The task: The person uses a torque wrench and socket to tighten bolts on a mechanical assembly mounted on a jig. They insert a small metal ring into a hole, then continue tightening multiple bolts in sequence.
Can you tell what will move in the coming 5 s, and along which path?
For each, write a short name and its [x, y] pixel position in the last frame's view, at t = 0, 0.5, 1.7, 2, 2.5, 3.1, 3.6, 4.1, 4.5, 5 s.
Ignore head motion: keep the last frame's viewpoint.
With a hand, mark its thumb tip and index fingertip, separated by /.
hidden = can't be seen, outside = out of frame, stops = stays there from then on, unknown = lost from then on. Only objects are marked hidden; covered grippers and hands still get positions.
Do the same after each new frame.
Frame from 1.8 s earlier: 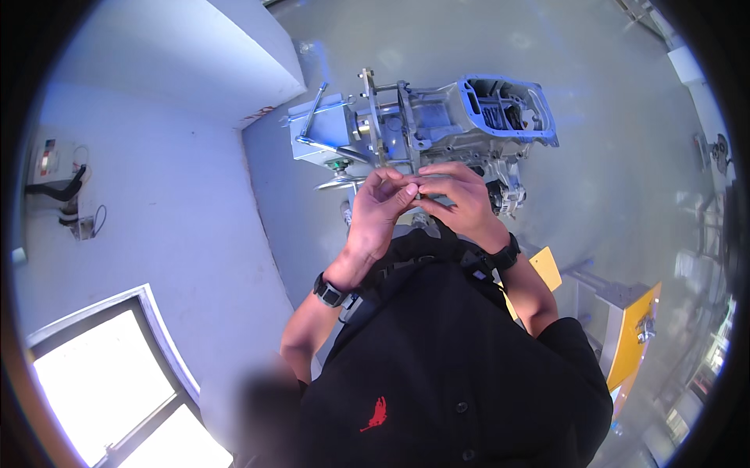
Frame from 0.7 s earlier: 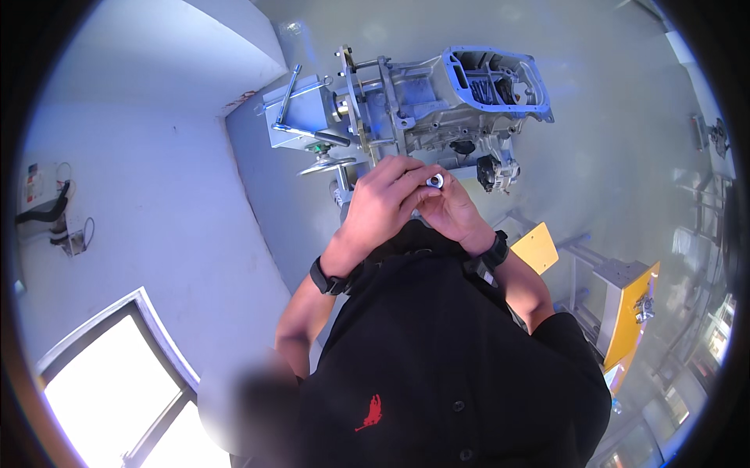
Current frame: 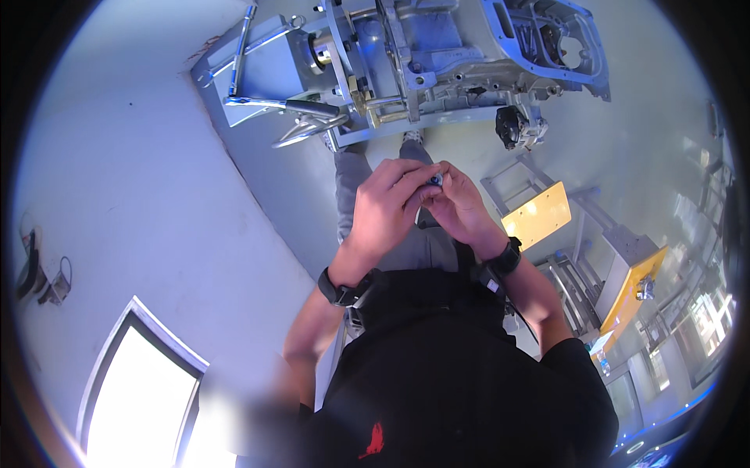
small metal nut with washer ring: [435, 180] [458, 111] [423, 110] hidden hidden hidden hidden hidden hidden hidden
left hand: [432, 188]/[436, 166] [401, 113]/[425, 114] [344, 83]/[394, 89] [356, 82]/[397, 88] [351, 81]/[393, 89] [346, 85]/[390, 90] [340, 85]/[382, 88] stops
right hand: [453, 173]/[435, 171] [467, 113]/[464, 113] [431, 108]/[433, 111] [442, 100]/[437, 102] [423, 110]/[426, 106] [421, 105]/[423, 103] [425, 106]/[424, 98] [427, 105]/[423, 100] stops

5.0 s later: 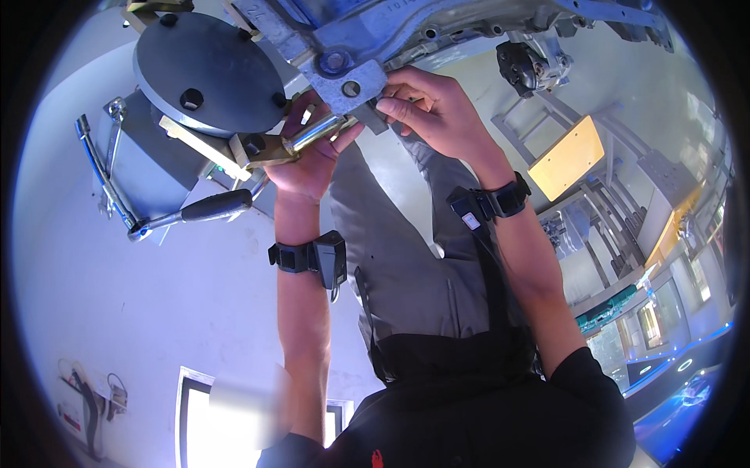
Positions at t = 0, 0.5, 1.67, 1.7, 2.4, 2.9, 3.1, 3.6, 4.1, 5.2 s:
ratchet wrench with black grip, extension and socket: [170, 219] [170, 219] [170, 219] [170, 219] [170, 219] [170, 219] [170, 219] [163, 217] [164, 192] [244, 307]
silver combination wrench: [111, 157] [111, 157] [111, 157] [111, 157] [111, 157] [111, 157] [111, 157] [111, 157] [135, 125] [169, 266]
left hand: [254, 117]/[316, 87] [251, 119]/[314, 88] [273, 107]/[322, 84] [272, 108]/[321, 84] [302, 122]/[311, 114] [302, 117]/[308, 116] [271, 165]/[283, 157] [136, 199]/[129, 194] [145, 158]/[135, 152] [223, 290]/[247, 295]
right hand: [388, 89]/[383, 93] [388, 88]/[387, 91] [384, 85]/[385, 80] [383, 87]/[388, 81] [394, 60]/[409, 79] [387, 58]/[405, 81] [385, 79]/[414, 101] [209, 186]/[212, 159] [198, 184]/[186, 173] [264, 312]/[265, 290]

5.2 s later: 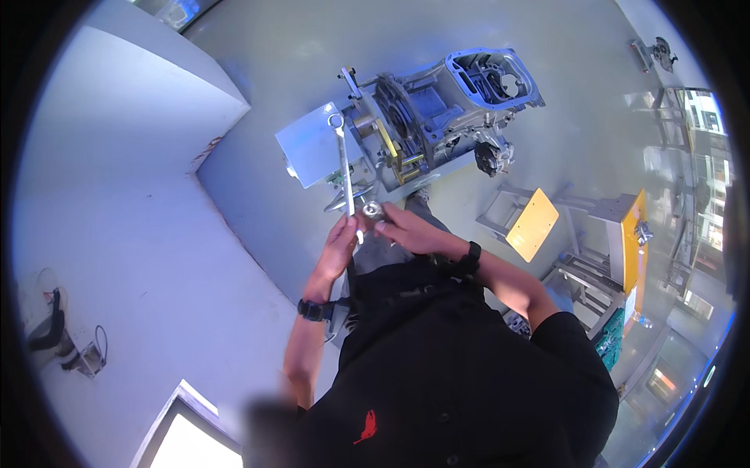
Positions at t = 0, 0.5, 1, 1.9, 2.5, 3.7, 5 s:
ratchet wrench with black grip, extension and socket: [374, 212] [401, 210] [376, 227] [342, 226] [341, 228] [324, 201] [342, 222]
silver combination wrench: [346, 173] [392, 153] [466, 156] [435, 172] [430, 169] [430, 164] [435, 160]
left hand: [352, 214]/[362, 225] [396, 210]/[399, 218] [390, 223]/[382, 214] [339, 197]/[345, 197] [339, 195]/[344, 199] [328, 181]/[328, 193] [334, 200]/[343, 205]
right hand: [382, 220]/[380, 216] [417, 210]/[413, 194] [480, 131]/[460, 123] [437, 160]/[432, 148] [434, 164]/[429, 154] [432, 157]/[428, 165] [433, 155]/[430, 160]

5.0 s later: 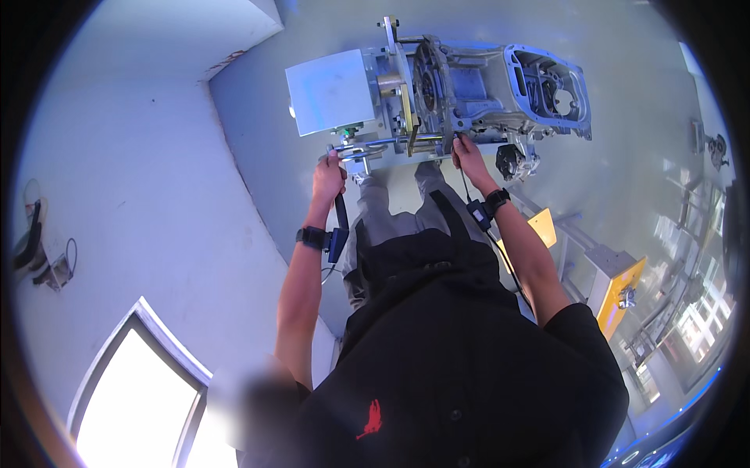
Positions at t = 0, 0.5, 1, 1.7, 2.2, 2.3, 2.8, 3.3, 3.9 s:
left hand: [335, 150]/[343, 157] [336, 148]/[334, 149] [338, 152]/[338, 159] [343, 155]/[339, 162] [331, 147]/[350, 157] [333, 152]/[349, 163] [334, 152]/[346, 169] [338, 154]/[342, 171] [351, 144]/[347, 158]

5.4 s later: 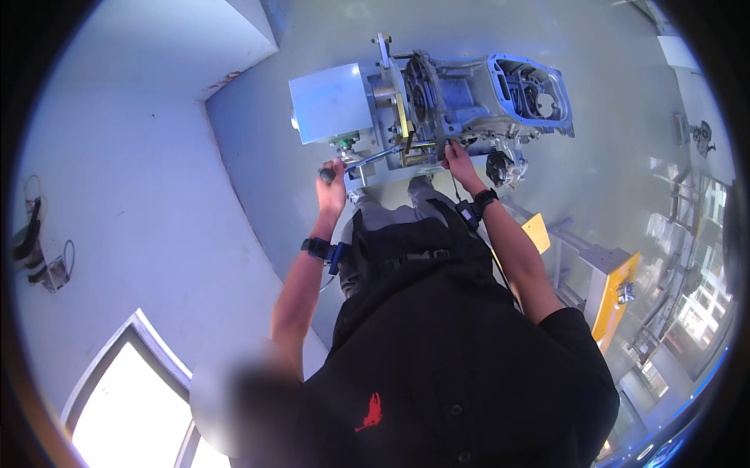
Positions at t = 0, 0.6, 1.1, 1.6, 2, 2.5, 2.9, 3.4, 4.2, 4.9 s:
ratchet wrench with black grip, extension and socket: [332, 174] [326, 165] [349, 162] [333, 144] [330, 153] [328, 152] [319, 157] [318, 155] stops
left hand: [339, 156]/[345, 166] [336, 145]/[339, 164] [365, 146]/[353, 157] [349, 118]/[347, 141] [342, 126]/[340, 146] [340, 126]/[339, 145] [330, 131]/[330, 151] [324, 132]/[323, 150] [322, 131]/[321, 151] unknown
right hand: [447, 143]/[446, 139] [447, 143]/[444, 141] [446, 144]/[444, 141] [446, 145]/[444, 143] [447, 145]/[445, 143] [444, 146]/[442, 145] [442, 144]/[441, 155] [453, 151]/[450, 142] [440, 146]/[432, 155] [442, 150]/[440, 137]

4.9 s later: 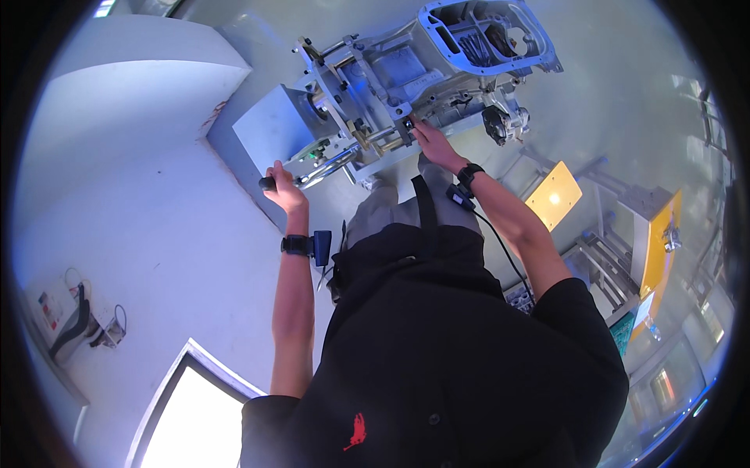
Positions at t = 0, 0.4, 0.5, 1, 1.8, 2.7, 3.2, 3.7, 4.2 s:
silver combination wrench: [411, 126] [416, 128] [416, 127] [423, 132] [412, 127] [485, 133] [461, 183] [444, 149] [429, 151]
right hand: [416, 129]/[411, 115] [420, 126]/[417, 128] [418, 122]/[420, 129] [427, 127]/[427, 136] [415, 125]/[416, 129] [502, 137]/[501, 137] [485, 213]/[482, 206] [455, 174]/[456, 167] [442, 171]/[440, 160]

